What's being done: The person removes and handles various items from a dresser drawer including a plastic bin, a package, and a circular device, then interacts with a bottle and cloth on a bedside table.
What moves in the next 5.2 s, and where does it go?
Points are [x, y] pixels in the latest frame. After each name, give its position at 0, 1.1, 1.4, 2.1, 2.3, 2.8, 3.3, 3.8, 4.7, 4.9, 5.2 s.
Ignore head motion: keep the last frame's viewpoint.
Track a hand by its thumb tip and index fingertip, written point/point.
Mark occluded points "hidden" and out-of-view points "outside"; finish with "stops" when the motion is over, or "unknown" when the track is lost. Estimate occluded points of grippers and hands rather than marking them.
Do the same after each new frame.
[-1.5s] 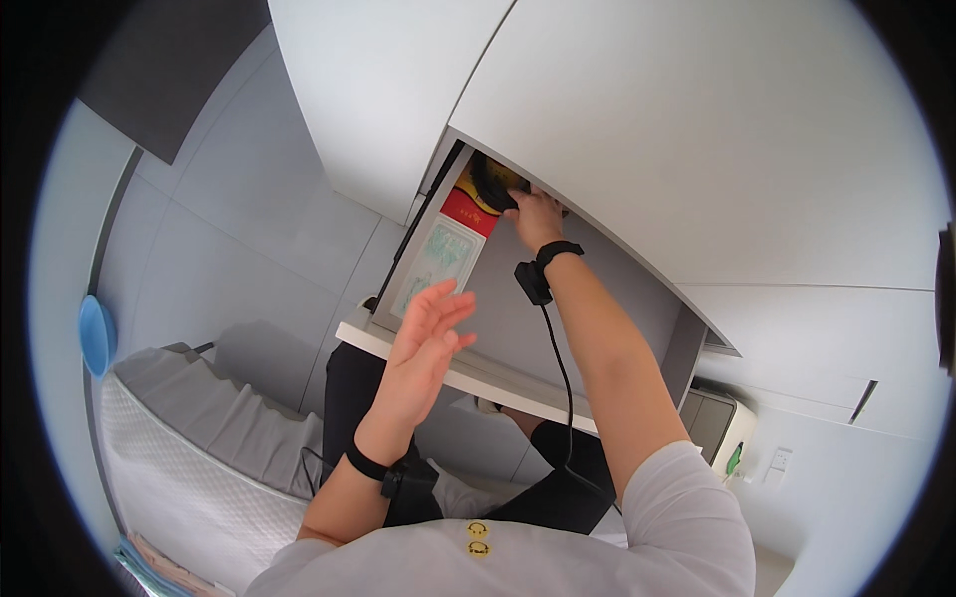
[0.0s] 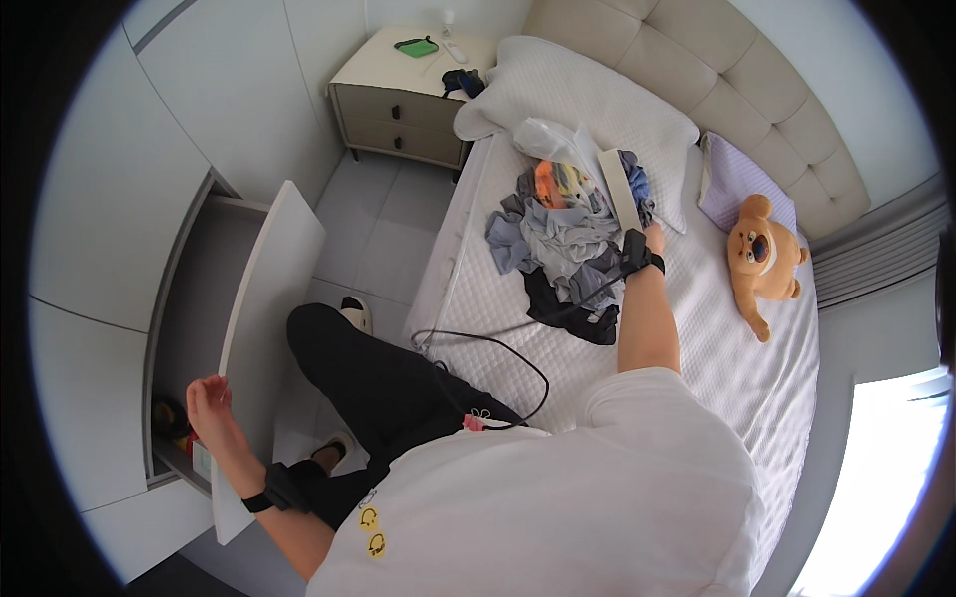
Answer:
white bin of folded clothes: [627, 190] [288, 183] [183, 341] [204, 414] [207, 413] [187, 399] [189, 316] [213, 264] [187, 256] stops
left hand: [185, 398]/[193, 398] [187, 445]/[196, 443] [195, 472]/[193, 454] [221, 481]/[202, 469] [221, 480]/[203, 469] [203, 464]/[190, 459] [210, 458]/[205, 449] [214, 475]/[210, 461] [221, 458]/[217, 450] [218, 449]/[211, 436] [212, 452]/[208, 436]
right hand: [617, 216]/[624, 225] [377, 186]/[369, 196] [240, 297]/[229, 308] [236, 374]/[237, 370] [241, 377]/[243, 374] [210, 350]/[218, 354] [201, 295]/[210, 302] [213, 279]/[216, 288] [218, 204]/[223, 211] [309, 194]/[319, 207] [404, 205]/[406, 204]

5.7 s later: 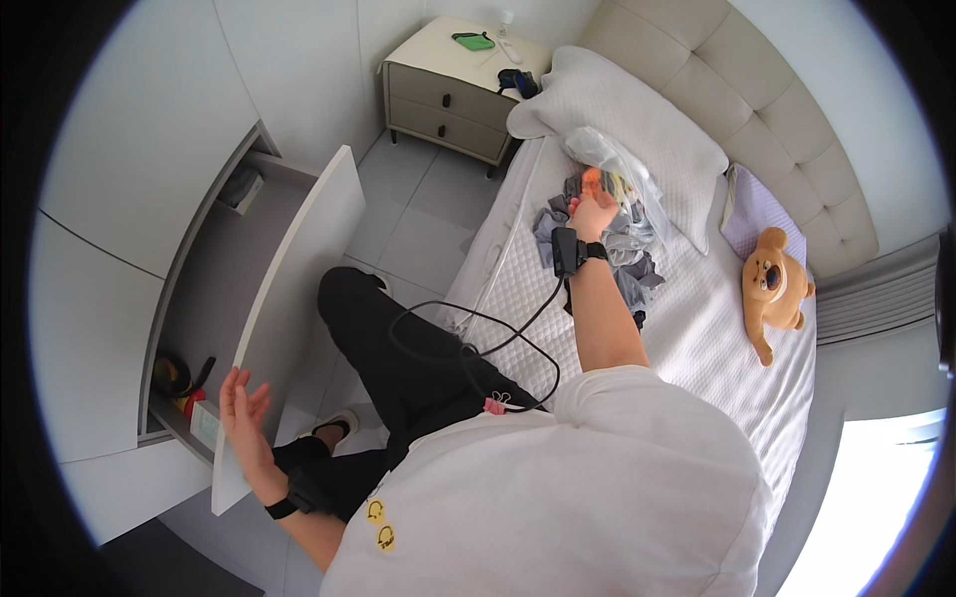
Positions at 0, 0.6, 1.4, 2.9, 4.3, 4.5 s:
clear bag with orange items: [603, 188] [610, 190] [312, 214] [205, 318] [174, 327] [174, 327]
frosted white plastic package: [600, 149] [600, 149] [600, 149] [600, 149] [600, 149] [595, 173]
left hand: [235, 385]/[235, 367] [234, 378]/[233, 361] [256, 387]/[251, 362] [202, 431]/[210, 413] [215, 373]/[234, 353] [217, 379]/[238, 357]
right hand: [586, 195]/[593, 188] [644, 194]/[647, 195] [414, 122]/[403, 112] [219, 273]/[235, 296] [584, 185]/[566, 189] [576, 181]/[560, 192]

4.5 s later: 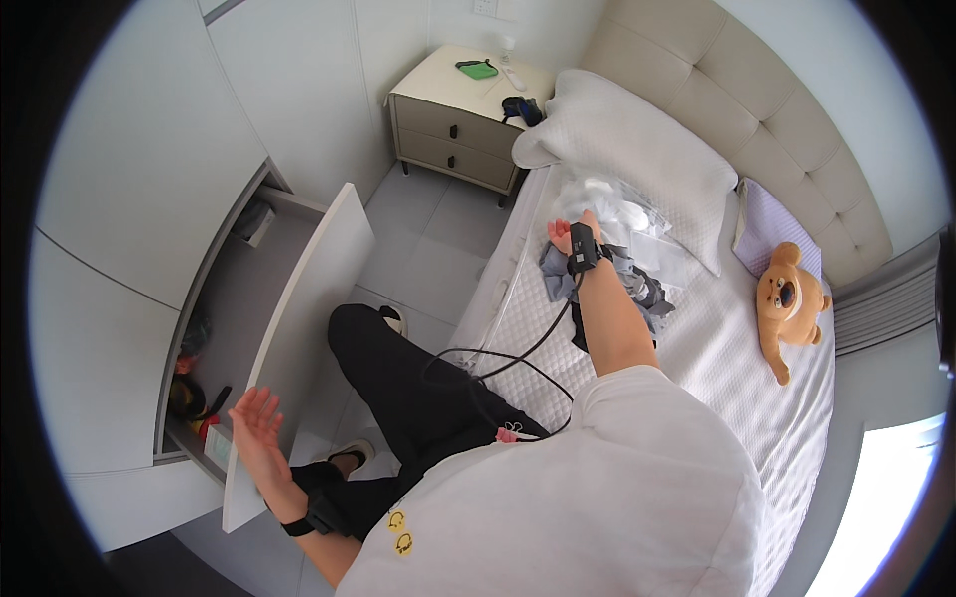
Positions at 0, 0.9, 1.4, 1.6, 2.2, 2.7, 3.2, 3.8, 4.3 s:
frosted white plastic package: [600, 204] [399, 147] [214, 279] [212, 309] [242, 323] [232, 308] [219, 290] stops
left hand: [230, 408]/[251, 389] [224, 437]/[242, 414] [228, 479]/[233, 465] [234, 477]/[237, 465] [218, 465]/[219, 454] [223, 473]/[227, 464] [220, 470]/[225, 461] [225, 428]/[235, 411] [227, 418]/[236, 400]
right hand: [585, 210]/[570, 221] [486, 75]/[465, 76] [220, 185]/[222, 195] [213, 240]/[218, 247] [237, 302]/[255, 297] [222, 290]/[234, 276] [226, 274]/[228, 280] [501, 209]/[495, 230] [632, 228]/[635, 230]

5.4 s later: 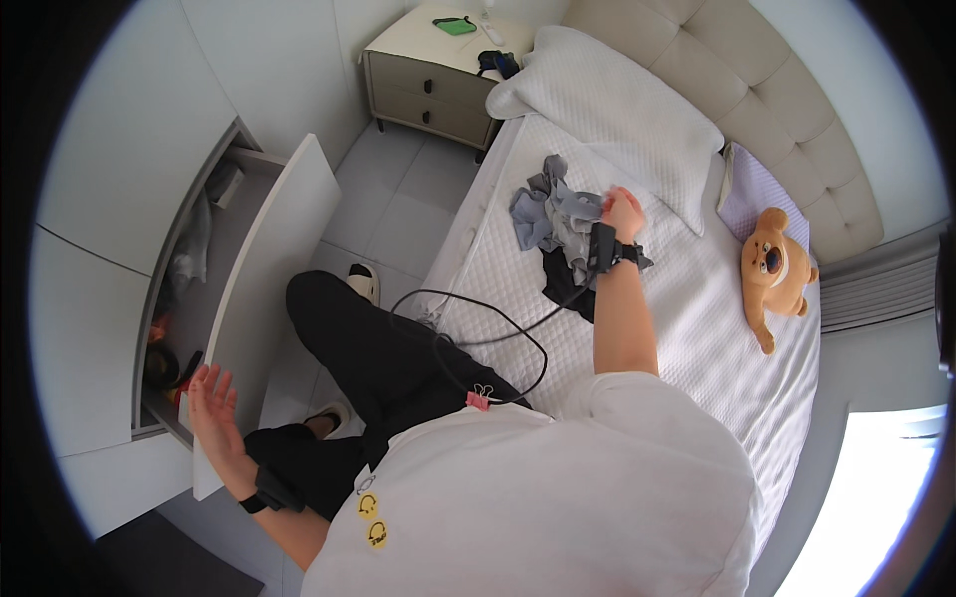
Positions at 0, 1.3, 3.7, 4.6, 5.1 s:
clear rectangular plastic lid: [612, 175] [182, 306] [208, 286] [170, 431] [189, 431]
dark gray cloth: [497, 63] [497, 63] [510, 62] [181, 306] [187, 366]
left hand: [194, 379]/[202, 363] [221, 374]/[223, 351] [195, 284]/[196, 289] [166, 446]/[166, 402] [162, 457]/[165, 405]
right hand: [611, 191]/[614, 188] [243, 295]/[245, 283] [501, 88]/[501, 89] [196, 282]/[192, 277] [178, 351]/[150, 334]

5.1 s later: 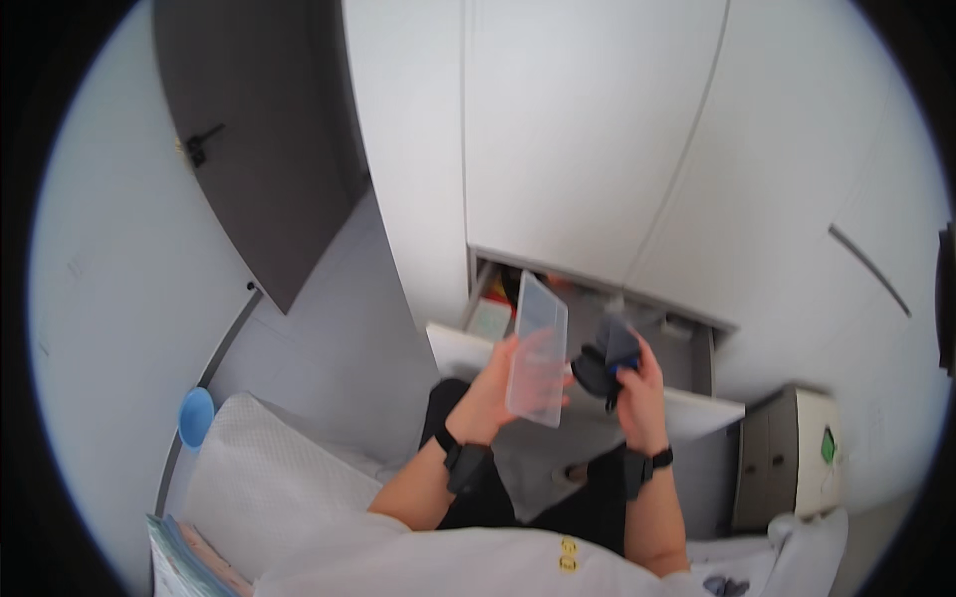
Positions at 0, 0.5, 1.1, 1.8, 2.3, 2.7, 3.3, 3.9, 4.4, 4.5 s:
clear rectangular plastic lid: [538, 351] [540, 360] [542, 368] [525, 360] [539, 352] [581, 349] [571, 342] [561, 355] [543, 340] [543, 340]
dark gray cloth: [606, 360] [552, 360] [586, 340] [540, 404] [572, 380] [599, 373] [595, 360] [597, 344] [559, 331] [539, 349]
left hand: [507, 314]/[544, 312] [506, 337]/[549, 333] [505, 347]/[566, 348] [483, 332]/[543, 326] [529, 358]/[541, 317] [580, 394]/[547, 307] [503, 344]/[553, 330] [505, 359]/[566, 331] [497, 339]/[545, 324] [497, 338]/[545, 323]
right hand: [615, 346]/[619, 308] [556, 394]/[539, 359] [587, 360]/[575, 321] [548, 435]/[516, 418] [568, 408]/[555, 369] [600, 367]/[600, 337] [617, 348]/[622, 325] [609, 353]/[634, 326] [576, 368]/[563, 335] [546, 384]/[521, 354]

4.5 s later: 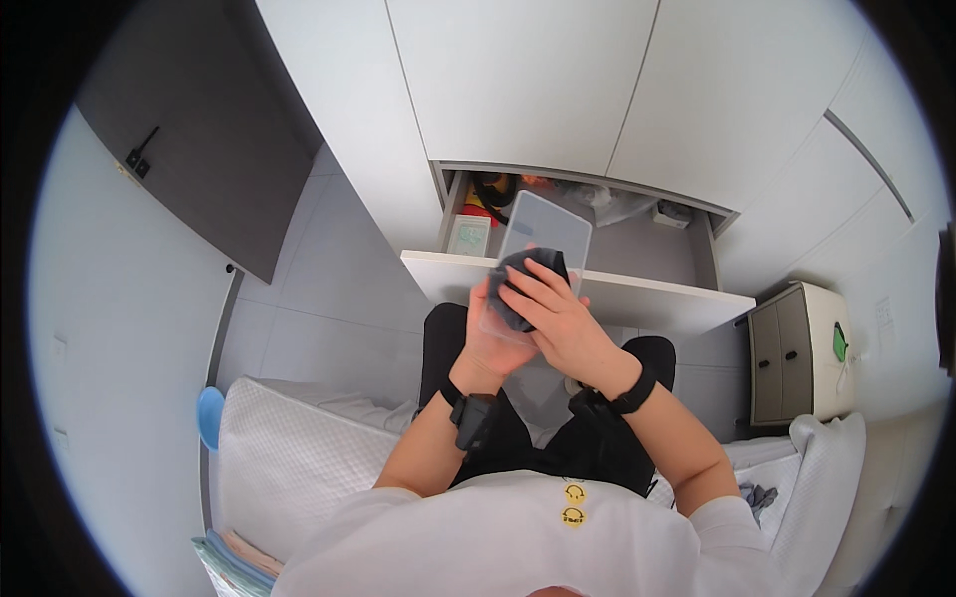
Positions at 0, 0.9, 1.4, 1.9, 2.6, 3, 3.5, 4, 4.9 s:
clear rectangular plastic lid: [536, 269] [537, 275] [541, 258] [532, 261] [542, 275] [551, 273] [563, 270] [566, 281] [627, 291]
dark gray cloth: [527, 285] [573, 259] [531, 288] [525, 306] [588, 276] [647, 272] [660, 279] [691, 328] [841, 380]
left hand: [485, 274]/[536, 250] [492, 292]/[537, 253] [496, 261]/[529, 234] [492, 262]/[530, 240] [501, 270]/[541, 251] unknown
right hand: [546, 318]/[513, 288] [591, 289]/[573, 252] [554, 315]/[522, 288] [554, 330]/[516, 319] [598, 303]/[590, 300] [664, 275]/[665, 248] [674, 284]/[679, 261] [713, 339]/[708, 330] [791, 401]/[784, 398]

